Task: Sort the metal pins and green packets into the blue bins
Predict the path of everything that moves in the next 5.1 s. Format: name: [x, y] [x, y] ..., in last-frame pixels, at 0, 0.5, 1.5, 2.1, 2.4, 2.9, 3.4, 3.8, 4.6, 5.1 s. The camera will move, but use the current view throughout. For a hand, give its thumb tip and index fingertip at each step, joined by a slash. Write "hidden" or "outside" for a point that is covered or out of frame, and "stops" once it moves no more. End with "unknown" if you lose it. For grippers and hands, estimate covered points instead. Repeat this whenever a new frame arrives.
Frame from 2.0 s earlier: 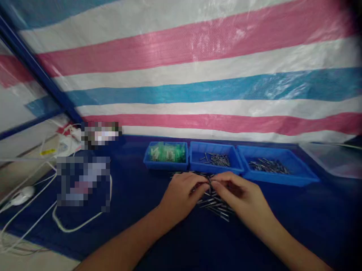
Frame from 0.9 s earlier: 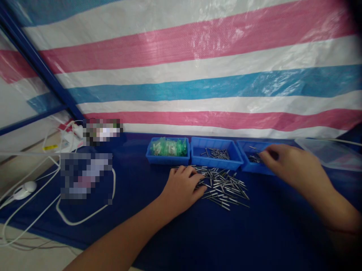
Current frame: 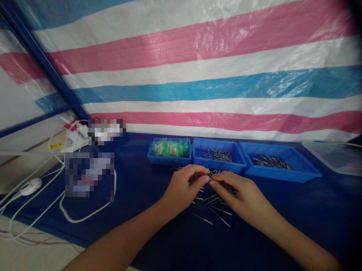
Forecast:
pile of metal pins: [214, 195] [214, 195] [214, 195] [226, 186] [219, 189] [210, 192] [212, 193] [231, 199] stops
metal pin: [210, 176] [210, 176] [247, 151] hidden hidden hidden hidden hidden hidden hidden
metal pin: hidden hidden hidden hidden hidden hidden hidden [214, 177] [236, 162] [219, 168]
left hand: [207, 179]/[209, 176] [210, 176]/[208, 175] [203, 174]/[205, 169] [226, 229]/[224, 201] [212, 232]/[207, 181] [200, 218]/[198, 181] [217, 209]/[207, 179] [210, 169]/[212, 158] [220, 170]/[218, 158] [216, 170]/[218, 169]
right hand: [213, 184]/[210, 187] [212, 183]/[207, 186] [256, 152]/[253, 157] [244, 161]/[241, 159] [229, 216]/[218, 179] [221, 220]/[212, 184] [216, 197]/[211, 193] [219, 181]/[214, 185] [242, 162]/[235, 161] [221, 173]/[217, 177]

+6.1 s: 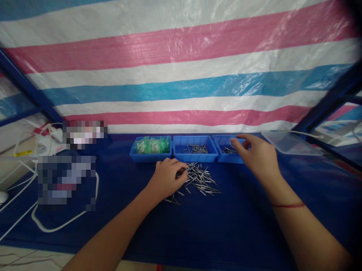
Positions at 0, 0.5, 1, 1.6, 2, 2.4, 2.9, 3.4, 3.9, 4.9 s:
metal pin: hidden hidden [193, 166] [190, 163] [199, 150] hidden hidden hidden hidden hidden
metal pin: hidden hidden hidden hidden hidden hidden hidden [191, 168] [190, 169] [216, 141]
left hand: [186, 173]/[188, 171] [187, 170]/[187, 173] [192, 171]/[192, 170] [191, 168]/[191, 165] [192, 170]/[191, 165] [193, 182]/[193, 175] [191, 180]/[190, 180] [191, 171]/[192, 172] [195, 174]/[194, 174] [194, 177]/[194, 174]
right hand: [234, 140]/[237, 139] [200, 166]/[198, 160] [195, 164]/[198, 166] [195, 165]/[194, 166] [205, 155]/[203, 160] [230, 144]/[233, 148] [201, 162]/[201, 167] [194, 171]/[193, 174] [193, 168]/[193, 171] [223, 145]/[223, 151]

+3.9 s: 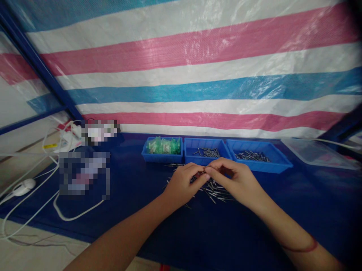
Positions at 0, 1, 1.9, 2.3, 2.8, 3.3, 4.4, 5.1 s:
metal pin: [204, 171] [232, 145] hidden hidden hidden hidden hidden hidden
metal pin: hidden hidden [205, 171] [203, 168] [201, 168] [231, 146] hidden hidden
left hand: [209, 177]/[207, 177] [208, 180]/[207, 176] [207, 176]/[206, 174] [209, 175]/[206, 177] [205, 171]/[204, 171] [201, 172]/[201, 170] [203, 182]/[200, 181] [201, 170]/[202, 172]
right hand: [207, 170]/[207, 174] [240, 149]/[239, 155] [209, 172]/[206, 175] [205, 169]/[205, 171] [207, 168]/[205, 169] [239, 149]/[237, 155] [214, 165]/[214, 167] [205, 170]/[203, 172]

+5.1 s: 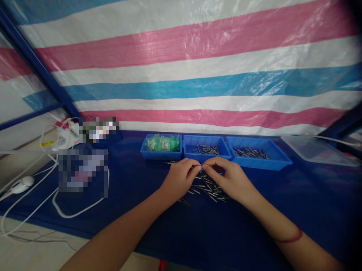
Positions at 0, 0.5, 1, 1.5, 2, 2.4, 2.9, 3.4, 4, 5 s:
metal pin: [201, 166] [202, 168] [199, 166] [242, 141] hidden hidden hidden hidden hidden hidden
metal pin: hidden hidden hidden hidden hidden [197, 165] [201, 166] [202, 163] [216, 153] hidden
left hand: [201, 168]/[202, 170] [205, 172]/[205, 175] [205, 170]/[203, 172] [205, 182]/[203, 176] [201, 178]/[200, 179] [197, 164]/[197, 167] [200, 164]/[200, 166] [198, 163]/[200, 162] [202, 169]/[203, 164] [201, 178]/[197, 180]
right hand: [204, 168]/[202, 170] [205, 167]/[203, 169] [206, 167]/[204, 167] [248, 144]/[249, 150] [242, 147]/[241, 149] [205, 172]/[201, 170] [203, 172]/[200, 172] [204, 167]/[204, 167] [221, 156]/[221, 163] [234, 151]/[233, 156]

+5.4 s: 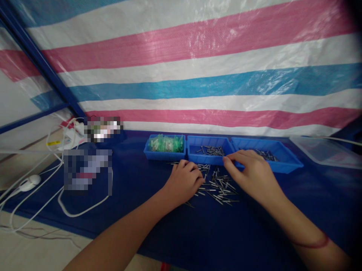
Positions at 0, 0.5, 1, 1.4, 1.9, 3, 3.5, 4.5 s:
left hand: [206, 181]/[203, 182] [203, 167]/[203, 172] [206, 168]/[205, 167] [204, 164]/[204, 166] [206, 167]/[206, 165] [209, 182]/[208, 184] [208, 182]/[206, 183] [211, 173]/[210, 172]
right hand: [226, 160]/[225, 165] [208, 174]/[205, 175] [210, 171]/[208, 175] [209, 171]/[204, 172] [212, 169]/[207, 169] [245, 149]/[244, 145] [227, 160]/[225, 161] [212, 168]/[210, 168]

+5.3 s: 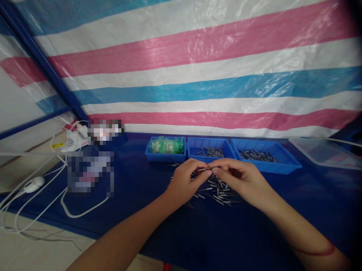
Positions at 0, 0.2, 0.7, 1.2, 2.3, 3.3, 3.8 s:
metal pin: [205, 169] [204, 168] [250, 141] hidden hidden hidden hidden
metal pin: hidden hidden hidden hidden [206, 169] [205, 170] [227, 145]
left hand: [211, 173]/[209, 173] [210, 172]/[208, 173] [211, 190]/[211, 181] [210, 185]/[208, 185] [203, 170]/[202, 171] [209, 174]/[204, 173] [212, 182]/[209, 180]
right hand: [213, 171]/[206, 169] [212, 169]/[208, 170] [258, 147]/[257, 149] [256, 148]/[257, 151] [213, 171]/[209, 172] [213, 172]/[209, 170] [235, 153]/[234, 155]

